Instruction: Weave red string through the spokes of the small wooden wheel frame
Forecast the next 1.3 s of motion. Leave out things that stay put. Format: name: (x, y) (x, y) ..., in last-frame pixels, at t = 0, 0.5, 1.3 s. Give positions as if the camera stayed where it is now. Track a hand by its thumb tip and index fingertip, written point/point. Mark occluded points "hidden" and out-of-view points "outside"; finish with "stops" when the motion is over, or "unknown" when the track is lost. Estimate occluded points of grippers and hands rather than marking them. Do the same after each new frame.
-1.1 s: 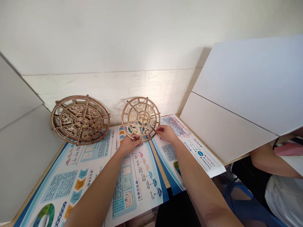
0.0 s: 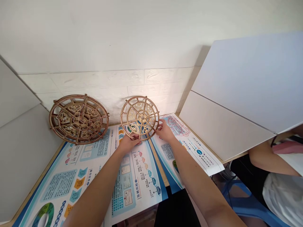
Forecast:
left hand: (141, 140)/(142, 138) (140, 140)/(142, 139) (130, 132)/(134, 131)
right hand: (156, 131)/(158, 120) (156, 131)/(161, 116) (156, 128)/(164, 115)

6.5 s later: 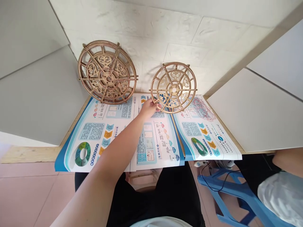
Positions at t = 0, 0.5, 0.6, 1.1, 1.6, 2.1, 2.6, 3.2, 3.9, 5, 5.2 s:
small wooden wheel frame: (174, 88) (174, 85) (174, 87) (173, 87) (176, 86) (178, 89) (177, 94) (176, 101) (170, 104) (171, 103) (175, 106)
thin red string: hidden hidden hidden (167, 78) (158, 99) (158, 101) (156, 101) (160, 98) (172, 95) (162, 97) (160, 99)
left hand: (157, 103)/(158, 101) (158, 103)/(159, 101) (158, 103)/(159, 101) (160, 102)/(159, 100) (159, 103)/(161, 98) (157, 100)/(158, 95) (156, 101)/(157, 96) (156, 99)/(157, 98) (151, 96)/(153, 97) (152, 93)/(155, 97) (154, 94)/(158, 99)

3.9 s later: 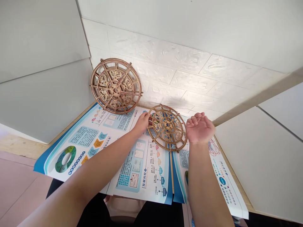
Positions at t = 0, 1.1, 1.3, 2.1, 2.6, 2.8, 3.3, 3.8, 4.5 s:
small wooden wheel frame: (167, 127) (168, 126) (171, 131) (174, 134) stops
thin red string: (170, 119) (161, 119) (158, 120) (159, 121) (157, 123) (158, 122) (160, 118) (160, 121) (156, 121)
left hand: (150, 115)/(151, 117) (151, 112)/(153, 116) (153, 114)/(156, 119) (158, 115)/(160, 124) (157, 116)/(161, 123) stops
right hand: (203, 116)/(204, 115) (168, 118)/(169, 116) (162, 122)/(161, 121) (162, 122)/(161, 116) (159, 125)/(158, 120) (161, 124)/(158, 119) (164, 120)/(163, 114) (162, 121)/(161, 116) (159, 125)/(154, 119)

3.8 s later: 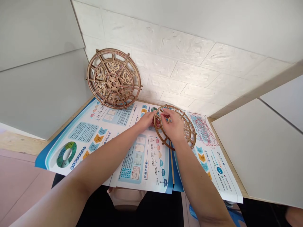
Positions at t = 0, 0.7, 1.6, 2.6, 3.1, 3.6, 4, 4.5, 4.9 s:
small wooden wheel frame: (175, 128) (175, 128) (176, 127) (172, 122) (179, 98) (173, 94) stops
thin red string: (160, 115) (156, 115) (156, 115) (167, 124) (171, 117) (161, 116) (158, 118) (164, 116) (164, 116)
left hand: (157, 110)/(161, 117) (158, 112)/(160, 118) (157, 116)/(157, 117) (157, 115)/(158, 112) (158, 112)/(158, 108) (152, 109)/(154, 105) stops
right hand: (163, 115)/(161, 110) (159, 119)/(154, 113) (155, 125)/(156, 109) (176, 122)/(173, 122) (187, 111)/(185, 111) (168, 120)/(171, 126) (158, 129)/(165, 130) (172, 121)/(171, 118) (170, 119)/(172, 117)

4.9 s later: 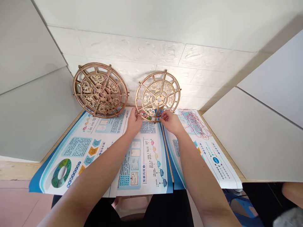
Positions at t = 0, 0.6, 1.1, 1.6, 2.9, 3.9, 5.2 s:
small wooden wheel frame: (158, 96) (158, 97) (158, 97) (158, 96) (157, 95) (149, 91) (148, 92)
thin red string: (154, 117) (153, 119) (154, 120) (155, 118) (154, 121) (172, 114) (169, 113)
left hand: (141, 113)/(142, 109) (140, 113)/(141, 109) (141, 113)/(142, 109) (141, 113)/(142, 109) (155, 124)/(156, 121) (150, 119)/(151, 118) (150, 119)/(151, 118)
right hand: (161, 119)/(162, 117) (157, 123)/(156, 122) (157, 123)/(159, 120) (158, 123)/(158, 120) (154, 122)/(152, 123) (173, 112)/(174, 112) (169, 113)/(169, 115)

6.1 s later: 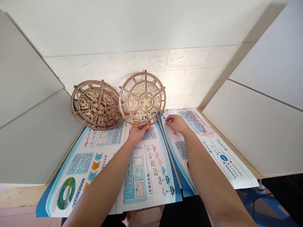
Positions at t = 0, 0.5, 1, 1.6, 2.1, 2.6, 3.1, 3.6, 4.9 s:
thin red string: (165, 120) (165, 118) (165, 117) (163, 121) (164, 123) (166, 117) (173, 112) (174, 111) (193, 111)
right hand: (165, 124)/(166, 122) (165, 120)/(165, 119) (166, 120)/(165, 119) (166, 126)/(163, 124) (164, 125)/(169, 125) (170, 120)/(166, 119) (174, 115)/(172, 108) (174, 116)/(174, 107) (199, 111)/(200, 110)

